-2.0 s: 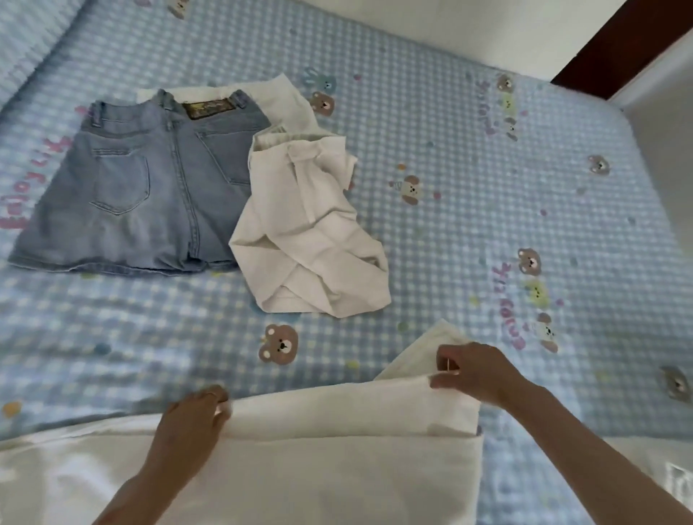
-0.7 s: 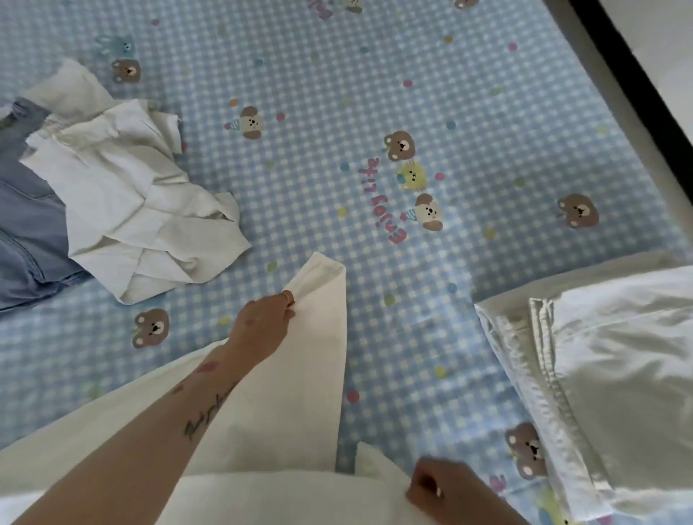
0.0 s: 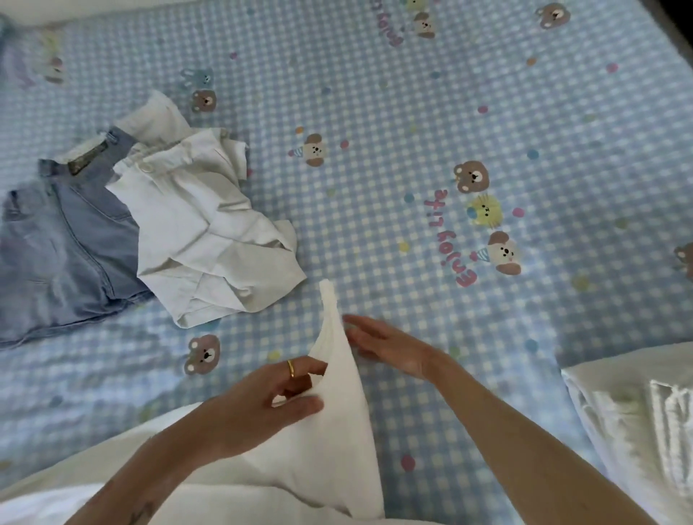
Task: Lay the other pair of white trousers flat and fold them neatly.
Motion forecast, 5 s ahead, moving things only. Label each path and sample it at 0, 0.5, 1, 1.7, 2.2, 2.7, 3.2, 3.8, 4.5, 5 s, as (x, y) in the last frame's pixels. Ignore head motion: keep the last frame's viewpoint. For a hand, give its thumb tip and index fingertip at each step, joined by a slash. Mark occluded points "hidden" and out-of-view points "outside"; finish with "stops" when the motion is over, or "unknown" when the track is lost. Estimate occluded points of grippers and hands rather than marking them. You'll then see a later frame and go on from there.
white trousers: (249, 482) (291, 475) (324, 436) (368, 427) (253, 477) (266, 476) (295, 452) (257, 448) (257, 448) (172, 483)
left hand: (321, 398)/(334, 378) (279, 434)/(300, 421) (308, 358)/(314, 362) (411, 299)/(416, 295) outside/(367, 502) (296, 367)/(295, 360) (285, 356)/(288, 359) (276, 502)/(252, 464) outside outside
right hand: (350, 331)/(340, 316) (296, 352)/(280, 357) (470, 335)/(480, 361) (524, 379)/(531, 387) outside (453, 329)/(470, 320) (477, 353)/(492, 351) (396, 430)/(397, 390) outside outside

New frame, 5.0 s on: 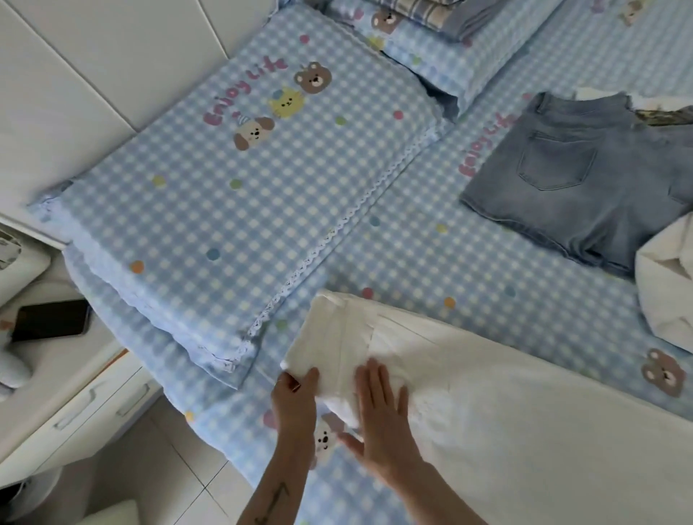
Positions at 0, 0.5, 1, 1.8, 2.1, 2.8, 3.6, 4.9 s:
white trousers: (531, 433) (598, 468) outside outside outside outside (638, 511) hidden
left hand: (314, 372)/(311, 373) (493, 508)/(458, 419) outside/(512, 484) outside outside outside (523, 353)/(544, 350) outside
right hand: (337, 420)/(369, 363) (523, 420)/(535, 400) outside outside outside outside outside unknown

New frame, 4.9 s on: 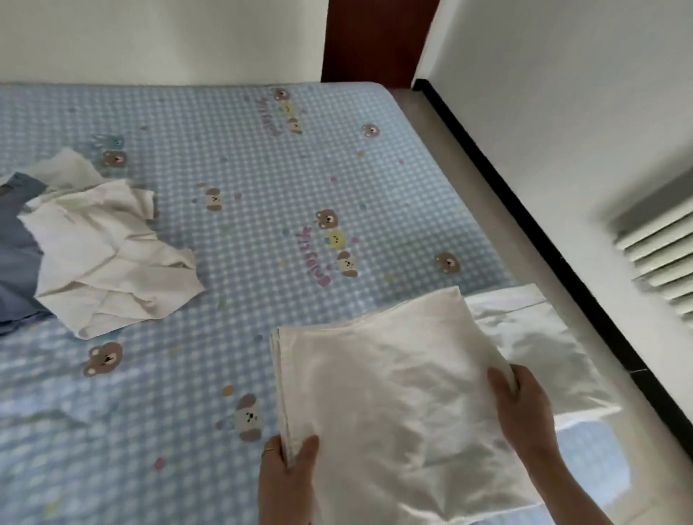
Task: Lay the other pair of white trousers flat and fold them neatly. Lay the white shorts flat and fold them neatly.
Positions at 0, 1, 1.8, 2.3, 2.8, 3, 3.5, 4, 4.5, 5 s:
white trousers: (395, 417) (516, 335) (491, 341) stops
white shorts: (106, 260) (106, 260) (106, 260) (128, 261) (109, 352) (123, 395) (96, 392) (118, 380) (63, 399) (21, 467)
left hand: (316, 440)/(300, 432) (475, 411)/(450, 371) unknown
right hand: (493, 367)/(495, 374) (537, 339)/(536, 320) (213, 330)/(214, 318) (127, 310)/(121, 289) outside outside (44, 324)/(11, 307) (87, 311)/(79, 310) (159, 352)/(130, 348) (187, 439)/(166, 394)

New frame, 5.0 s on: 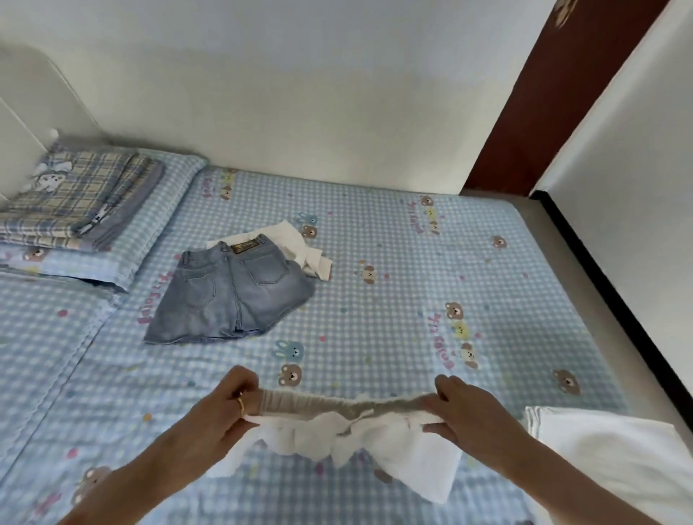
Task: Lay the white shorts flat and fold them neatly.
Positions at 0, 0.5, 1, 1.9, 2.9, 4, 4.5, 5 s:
white shorts: (346, 435) (333, 482) (341, 470) (327, 300) (325, 424) (298, 423) (281, 451) (315, 460)
left hand: (244, 408)/(247, 414) (232, 479)/(248, 465) (236, 478)/(235, 435) (244, 302)/(252, 291) (323, 478)/(314, 489) (272, 351)/(279, 357) (216, 392)/(219, 375) (235, 441)/(233, 438)
right hand: (434, 453)/(427, 423) (467, 437)/(487, 444) (474, 442)/(456, 407) (428, 267)/(408, 263) (413, 455)/(407, 452) (330, 464)/(316, 469) unknown

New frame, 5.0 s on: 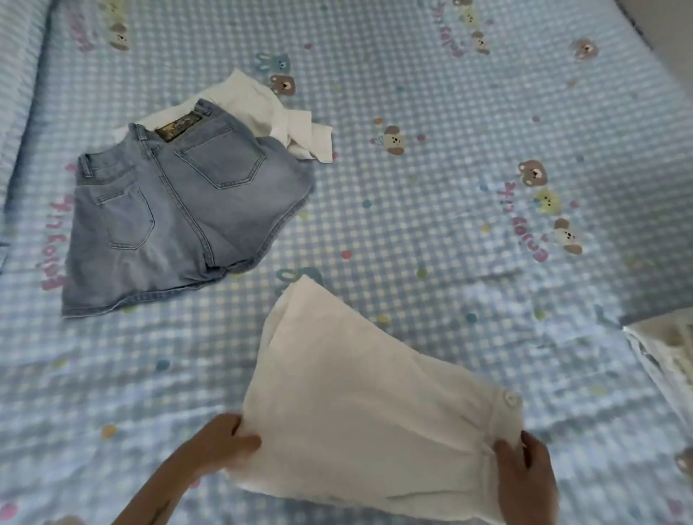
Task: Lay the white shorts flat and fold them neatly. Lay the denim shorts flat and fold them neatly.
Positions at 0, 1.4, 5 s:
white shorts: (374, 417) (618, 263) hidden
blue denim shorts: (179, 206) hidden (184, 510)
left hand: (256, 435)/(253, 432) (566, 321)/(559, 300) outside
right hand: (496, 431)/(516, 427) outside (97, 418)/(68, 430)

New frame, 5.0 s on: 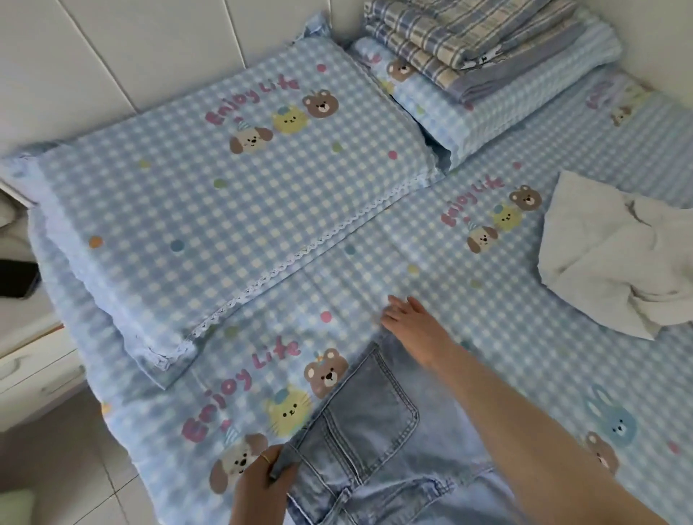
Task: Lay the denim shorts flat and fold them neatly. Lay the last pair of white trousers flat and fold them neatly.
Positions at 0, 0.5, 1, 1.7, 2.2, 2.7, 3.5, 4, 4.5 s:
blue denim shorts: (395, 455) outside outside outside outside outside outside stops
white trousers: (617, 254) (617, 254) (617, 254) (617, 254) (617, 254) (617, 254) (617, 254) (617, 254) (590, 270)
left hand: (295, 462)/(295, 455) outside outside outside outside outside outside/(611, 503) (535, 419)/(510, 379) (510, 373)/(512, 357)
right hand: (404, 327)/(380, 311) outside outside outside outside outside outside (680, 334)/(682, 320) (668, 274)/(658, 277)

